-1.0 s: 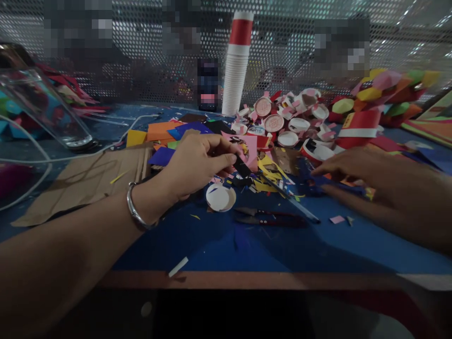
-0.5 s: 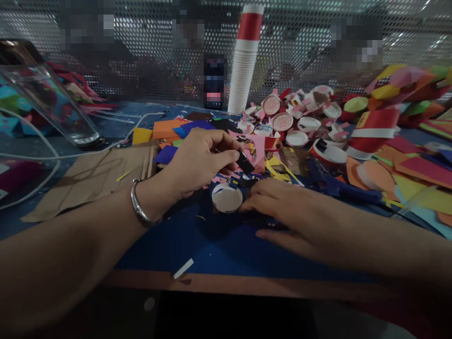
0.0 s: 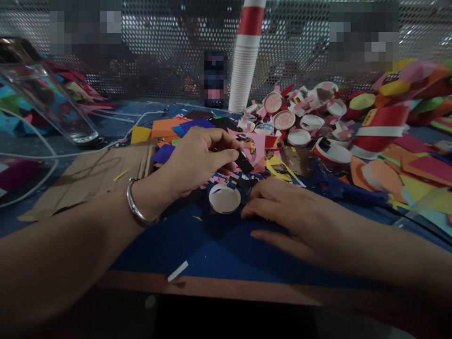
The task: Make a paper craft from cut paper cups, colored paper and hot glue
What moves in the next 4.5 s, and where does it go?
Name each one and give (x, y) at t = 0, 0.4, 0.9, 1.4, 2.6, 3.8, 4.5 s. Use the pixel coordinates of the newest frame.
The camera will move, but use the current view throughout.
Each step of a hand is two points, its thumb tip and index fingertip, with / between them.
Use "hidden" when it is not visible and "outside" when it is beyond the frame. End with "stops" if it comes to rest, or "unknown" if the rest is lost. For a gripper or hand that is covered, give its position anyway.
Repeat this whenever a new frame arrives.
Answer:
small black paper strip: (244, 163) (246, 164) (245, 165) (246, 164) (251, 171) (261, 182) (255, 180)
small blue paper cutout: (246, 243) (246, 243) (246, 243) (246, 243) hidden (272, 164) (261, 163)
left hand: (238, 154)/(242, 153) (239, 155)/(243, 152) (240, 157)/(242, 155) (237, 157)/(242, 153) (244, 166)/(244, 161) (258, 185)/(254, 174) (258, 176)/(248, 165)
right hand: (256, 228)/(244, 223) (251, 231)/(236, 221) (252, 233)/(243, 226) (255, 238)/(247, 231) (258, 184)/(264, 179) (253, 168)/(264, 172) (257, 178)/(262, 166)

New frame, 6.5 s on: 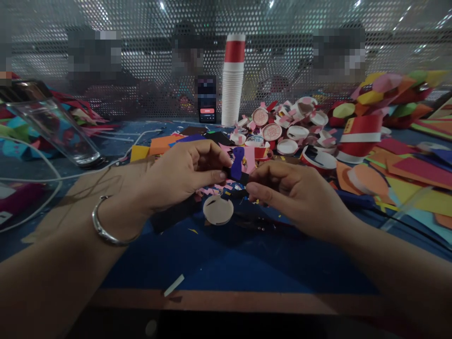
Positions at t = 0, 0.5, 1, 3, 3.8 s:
blue hot glue gun: (355, 201) (355, 201) (355, 201) (311, 184) (301, 177)
small blue paper cutout: (237, 162) (242, 170) (240, 168) (228, 162) (230, 162)
left hand: (233, 178)/(231, 166) (246, 192)/(250, 171) (250, 197)/(255, 184) (235, 176)/(241, 177) (238, 175)/(238, 177)
right hand: (244, 184)/(249, 190) (247, 192)/(249, 192) (247, 187)/(254, 192) (301, 209)/(293, 192) (300, 210)/(296, 201)

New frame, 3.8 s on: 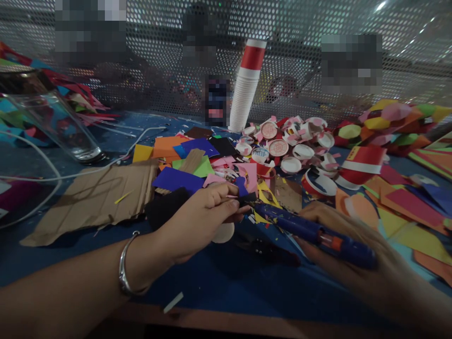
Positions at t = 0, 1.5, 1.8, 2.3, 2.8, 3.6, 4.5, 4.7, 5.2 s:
white paper cup base: (223, 233) (223, 233) (223, 233) (223, 233) (223, 233) (214, 244) stops
blue hot glue gun: (316, 234) (332, 218) (333, 235) stops
small black paper strip: (246, 199) (224, 160) (222, 158) (222, 162) (223, 163) (211, 155) (214, 160) stops
small blue paper cutout: (240, 186) (214, 150) (212, 147) (213, 152) (215, 152) (203, 143) (207, 149) (208, 149) (203, 147)
left hand: (246, 200)/(246, 203) (215, 163)/(220, 161) (212, 160)/(216, 158) (216, 164)/(221, 163) (215, 166)/(221, 162) (207, 157)/(208, 152) (209, 162)/(209, 163) (209, 163)/(212, 161) (208, 162)/(208, 158)
right hand: (301, 241)/(298, 233) (337, 218)/(327, 210) (328, 223)/(320, 208) (228, 241)/(227, 212) (236, 231)/(232, 234) (233, 255)/(225, 260) (202, 217)/(193, 218) (196, 224)/(196, 218) (197, 223)/(198, 215)

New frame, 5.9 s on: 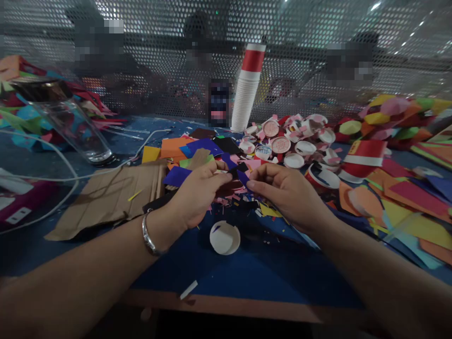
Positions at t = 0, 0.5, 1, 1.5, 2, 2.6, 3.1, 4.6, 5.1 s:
small black paper strip: (238, 170) (236, 169) (231, 164) (233, 163) (239, 170) (242, 171) (246, 176) (245, 185) (245, 187)
small blue paper cutout: (229, 162) (227, 161) (222, 157) (223, 157) (229, 161) (233, 164) (237, 165) (242, 171) (243, 172)
small blue paper cutout: (244, 178) (245, 182) (244, 185) (245, 190) (246, 192) (248, 184) (246, 184) (247, 194) (247, 196)
left hand: (235, 175)/(235, 172) (235, 174)/(231, 172) (231, 169)/(224, 167) (232, 168)/(224, 166) (236, 175)/(232, 171) (242, 175)/(236, 173) (243, 178)/(241, 175) (247, 187)/(243, 185) (248, 190)/(243, 184)
right hand: (246, 185)/(249, 185) (247, 186)/(251, 188) (252, 185)/(245, 186) (251, 188)/(245, 187) (254, 186)/(247, 189) (250, 185)/(257, 178) (247, 196)/(258, 176) (244, 188)/(247, 185) (247, 187)/(253, 191)

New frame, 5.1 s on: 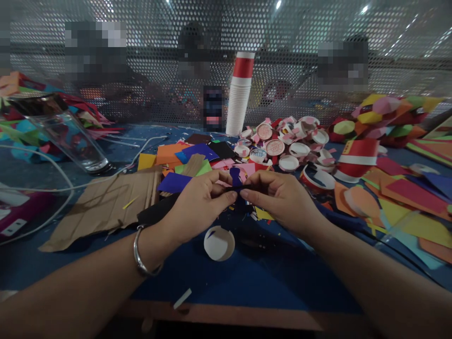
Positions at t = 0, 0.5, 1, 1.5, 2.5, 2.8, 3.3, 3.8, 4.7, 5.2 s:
white paper cup base: (219, 243) (219, 243) (219, 243) (219, 243) (227, 215) (233, 182) (228, 174) (234, 174) (234, 172) (231, 168)
small black paper strip: (238, 192) (235, 188) (231, 184) (228, 193) (241, 174) (246, 161) (236, 171) (234, 174) (234, 169) (234, 166)
small blue paper cutout: (235, 177) (229, 183) (223, 188) (217, 194) (228, 174) (232, 159) (223, 166) (220, 172) (224, 166) (224, 164)
small blue paper cutout: (240, 201) (242, 189) (243, 177) (240, 189) (253, 172) (260, 163) (251, 171) (246, 178) (243, 178) (243, 178)
left hand: (240, 194)/(236, 189) (248, 187)/(235, 171) (236, 186)/(229, 166) (234, 195)/(231, 174) (215, 201)/(208, 208) (227, 194)/(219, 197) (240, 182)/(231, 177) (241, 182)/(239, 178) (236, 177)/(224, 173) (233, 172)/(221, 172)
right hand: (239, 192)/(246, 195) (247, 194)/(239, 193) (250, 181)/(249, 172) (245, 185)/(244, 178) (259, 168)/(263, 169) (269, 161)/(273, 162) (260, 168)/(264, 174) (252, 174)/(256, 177) (246, 179)/(253, 188) (246, 179)/(251, 189)

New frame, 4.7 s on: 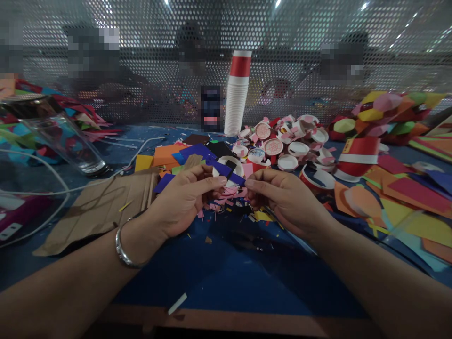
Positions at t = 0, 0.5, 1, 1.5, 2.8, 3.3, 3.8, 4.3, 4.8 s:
small blue paper cutout: (220, 168) (220, 165) (220, 157) (218, 166) (217, 168) (214, 167) stops
right hand: (242, 180)/(250, 189) (242, 181)/(248, 190) (247, 176)/(252, 183) (247, 188)/(246, 189) (241, 187)/(246, 187) (238, 186)/(244, 187) (233, 192)/(244, 198) stops

